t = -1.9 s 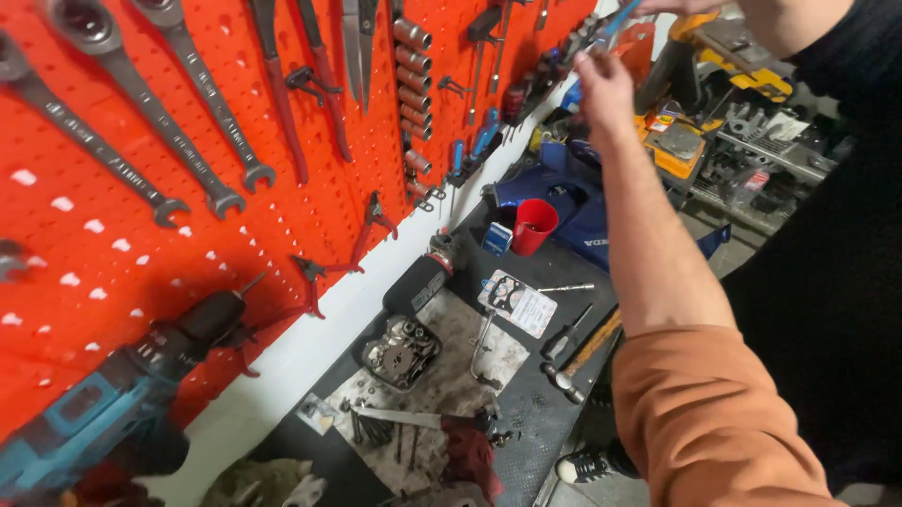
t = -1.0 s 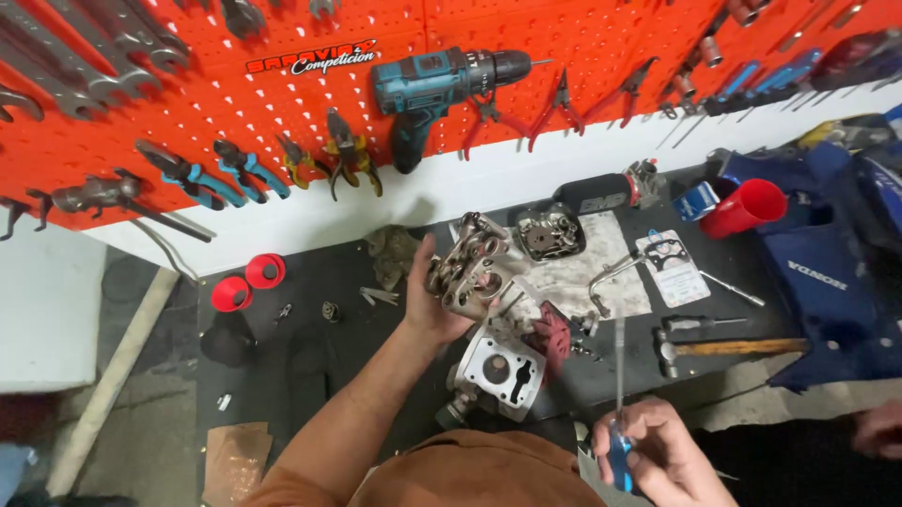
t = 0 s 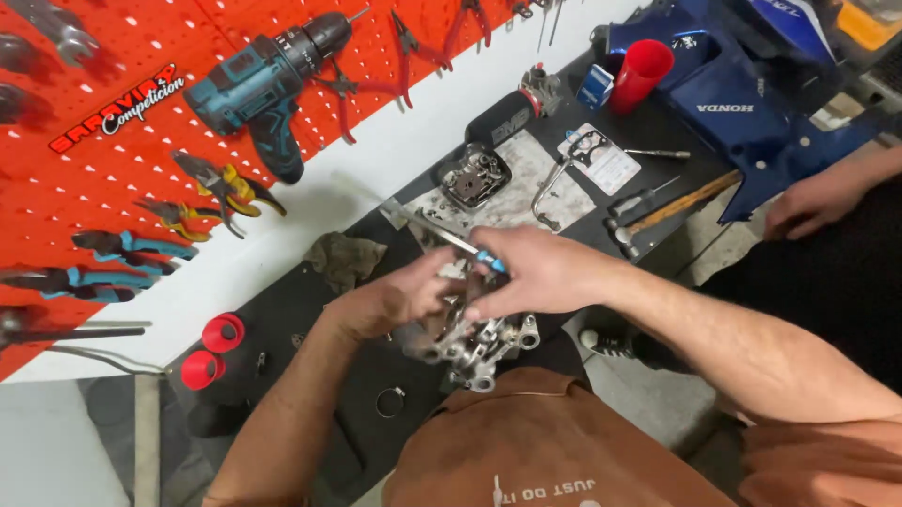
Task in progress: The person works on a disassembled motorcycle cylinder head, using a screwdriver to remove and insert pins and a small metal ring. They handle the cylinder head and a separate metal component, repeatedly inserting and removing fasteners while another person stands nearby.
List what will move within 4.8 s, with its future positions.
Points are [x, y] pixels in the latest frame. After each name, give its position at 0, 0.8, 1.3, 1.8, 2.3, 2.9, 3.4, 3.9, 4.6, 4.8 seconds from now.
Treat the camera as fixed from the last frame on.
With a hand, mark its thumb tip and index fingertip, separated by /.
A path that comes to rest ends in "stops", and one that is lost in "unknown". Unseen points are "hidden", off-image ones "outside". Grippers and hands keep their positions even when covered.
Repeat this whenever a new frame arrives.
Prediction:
blue-handled screwdriver: [458, 244] [585, 339] [575, 336] [597, 351] [579, 382] [576, 374] [560, 367] [565, 387] [560, 368] [559, 367]
metal rocker arm assembly: [476, 332] [446, 337] [446, 340] [458, 350] [472, 367] [470, 366] [473, 363] [475, 373] [470, 374] [468, 373]
left hand: [402, 297]/[467, 253] [419, 306]/[461, 281] [419, 306]/[463, 289] [453, 319]/[461, 301] [472, 341]/[470, 318] [467, 343]/[462, 326] [471, 346]/[460, 326] [474, 354]/[465, 330] [466, 355]/[456, 334] [465, 354]/[455, 333]
right hand: [472, 302]/[488, 264] [623, 352]/[612, 342] [595, 358]/[598, 331] [611, 373]/[619, 349] [597, 392]/[598, 389] [592, 386]/[609, 381] [573, 379]/[595, 386] [577, 386]/[595, 406] [570, 375]/[585, 384] [568, 373]/[585, 383]

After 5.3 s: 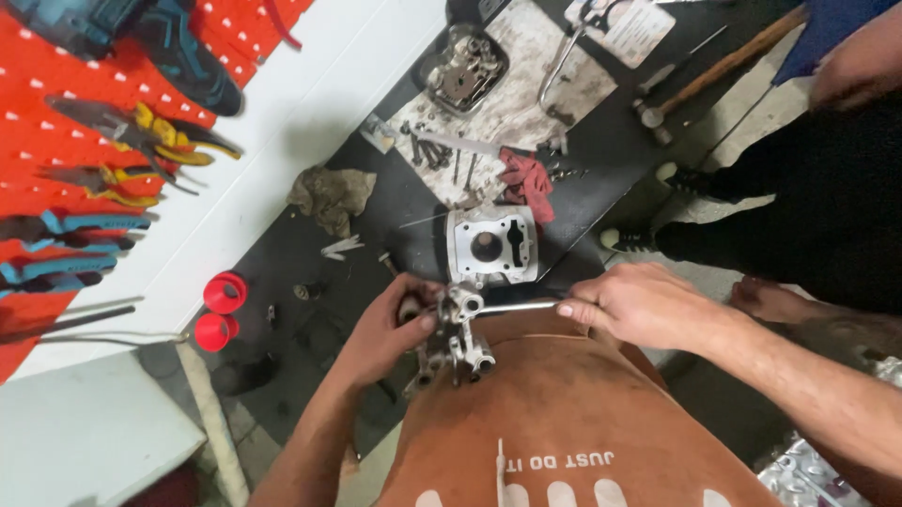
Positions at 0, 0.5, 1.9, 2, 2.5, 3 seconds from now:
blue-handled screwdriver: [552, 304] [548, 270] [692, 221] [691, 222] [664, 225] [648, 226]
metal rocker arm assembly: [451, 335] [447, 327] [553, 293] [554, 293] [547, 289] [552, 295]
left hand: [431, 313]/[431, 292] [437, 324]/[449, 267] [524, 276]/[513, 209] [522, 274]/[513, 209] [514, 276]/[508, 211] [538, 296]/[514, 219]
right hand: [563, 306]/[587, 309] [564, 280]/[575, 249] [666, 288]/[597, 242] [664, 290]/[598, 246] [646, 274]/[587, 248] [639, 268]/[579, 250]

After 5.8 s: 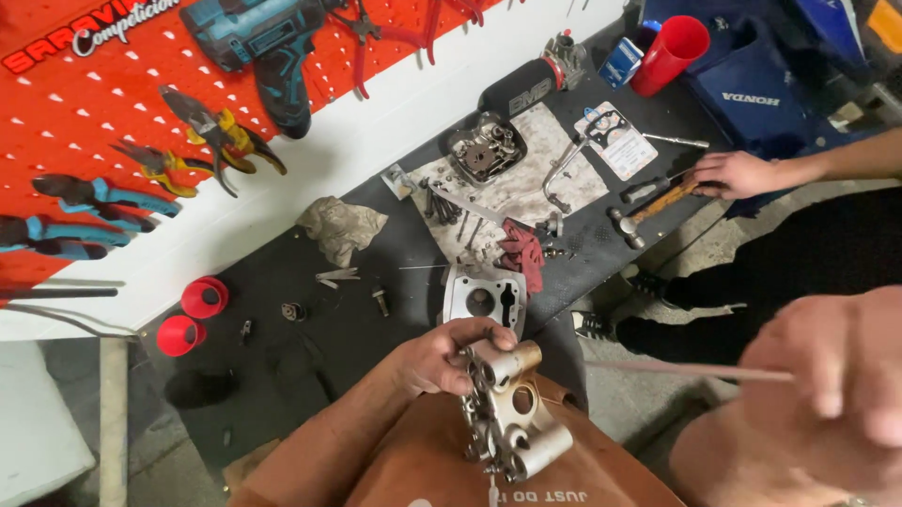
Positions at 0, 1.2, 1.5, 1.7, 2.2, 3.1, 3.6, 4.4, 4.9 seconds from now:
blue-handled screwdriver: [740, 373] [613, 360] [597, 357] [630, 318] [671, 311] [611, 364] [611, 369] [710, 272] [597, 223]
metal rocker arm assembly: [510, 408] [515, 409] [511, 407] [511, 385] [515, 385] [502, 396] [501, 397] [482, 392] [478, 381]
left hand: [460, 394]/[499, 347] [482, 355]/[510, 344] [481, 352]/[515, 345] [482, 337]/[510, 324] [509, 383]/[529, 328] [503, 381]/[523, 341] [504, 388]/[523, 347] [484, 377]/[500, 335] [476, 355]/[483, 325]
right hand: outside [881, 291]/[799, 369] [844, 296]/[776, 367] [853, 233]/[791, 297] [784, 278]/[743, 275] [624, 376]/[651, 363] [620, 382]/[648, 369] [709, 295]/[719, 291] [595, 271]/[591, 253]

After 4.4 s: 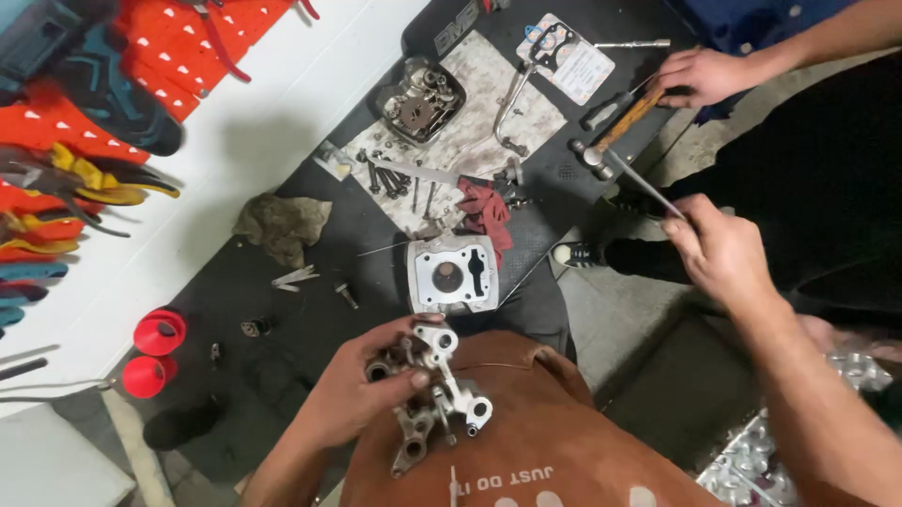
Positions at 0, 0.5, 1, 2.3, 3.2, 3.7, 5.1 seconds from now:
blue-handled screwdriver: [660, 199] [544, 161] [545, 157] [518, 170] stops
metal rocker arm assembly: [427, 394] [428, 378] [440, 371] [443, 374] stops
left hand: [425, 379]/[439, 327] [418, 353]/[425, 315] [433, 364]/[440, 314] [449, 382]/[450, 322] [444, 385]/[440, 322] [450, 383]/[441, 315] [451, 381]/[449, 337]
right hand: [664, 223]/[674, 215] [553, 212]/[545, 194] [553, 200]/[558, 194] [460, 342]/[475, 332] [463, 353]/[472, 341] [462, 347]/[478, 339] [492, 357]/[481, 343]

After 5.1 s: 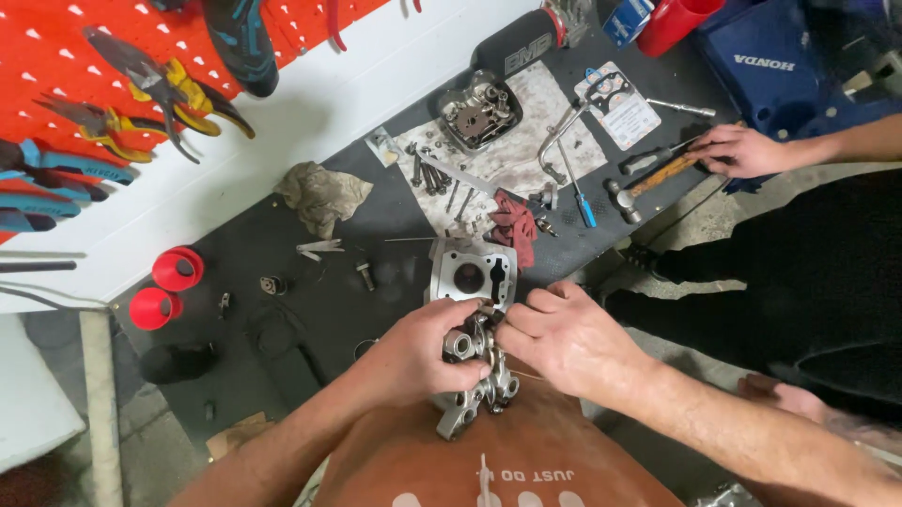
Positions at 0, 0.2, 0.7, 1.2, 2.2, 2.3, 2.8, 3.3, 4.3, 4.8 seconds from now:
blue-handled screwdriver: [576, 189] [576, 189] [576, 189] [620, 174] [559, 311] [538, 312] [479, 327] [478, 347] [486, 327] [506, 338]
metal rocker arm assembly: [475, 369] [476, 368] [480, 371] [460, 353] [437, 374] [434, 373] [432, 373] [433, 375] [434, 370] [437, 380]
left hand: [483, 369]/[485, 328] [483, 370]/[486, 312] [481, 370]/[491, 315] [450, 335]/[466, 303] [405, 375]/[447, 324] [400, 371]/[443, 324] [404, 359]/[432, 322] [409, 358]/[439, 322] [416, 360]/[438, 325] [413, 369]/[431, 326]
right hand: [523, 357]/[516, 340] [508, 350]/[518, 339] [595, 213]/[609, 207] [631, 202]/[625, 205] [767, 283]/[678, 279] [732, 279]/[649, 288] [682, 289]/[597, 321] [678, 322]/[606, 370] [679, 260]/[620, 332] [685, 259]/[639, 323]

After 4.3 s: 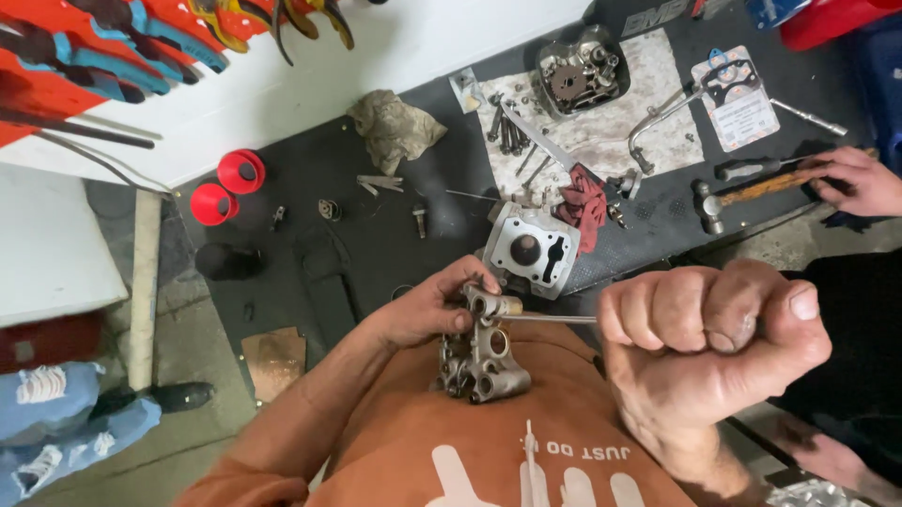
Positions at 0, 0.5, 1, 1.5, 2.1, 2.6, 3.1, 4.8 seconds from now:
blue-handled screwdriver: [592, 320] [595, 333] [586, 344] [630, 341] [630, 188] [611, 151] stops
metal rocker arm assembly: [482, 345] [484, 356] [484, 364] [483, 361] [446, 348] [437, 305] [430, 269] hidden
left hand: [469, 332]/[492, 301] [465, 340]/[485, 300] [461, 350]/[485, 309] [462, 349]/[486, 309] [431, 337]/[441, 297] unknown
right hand: [825, 292]/[719, 354] [817, 292]/[741, 349] [811, 325]/[733, 374] [897, 339]/[782, 373] [571, 188]/[576, 176] [467, 283]/[455, 274] [448, 272]/[459, 265] unknown

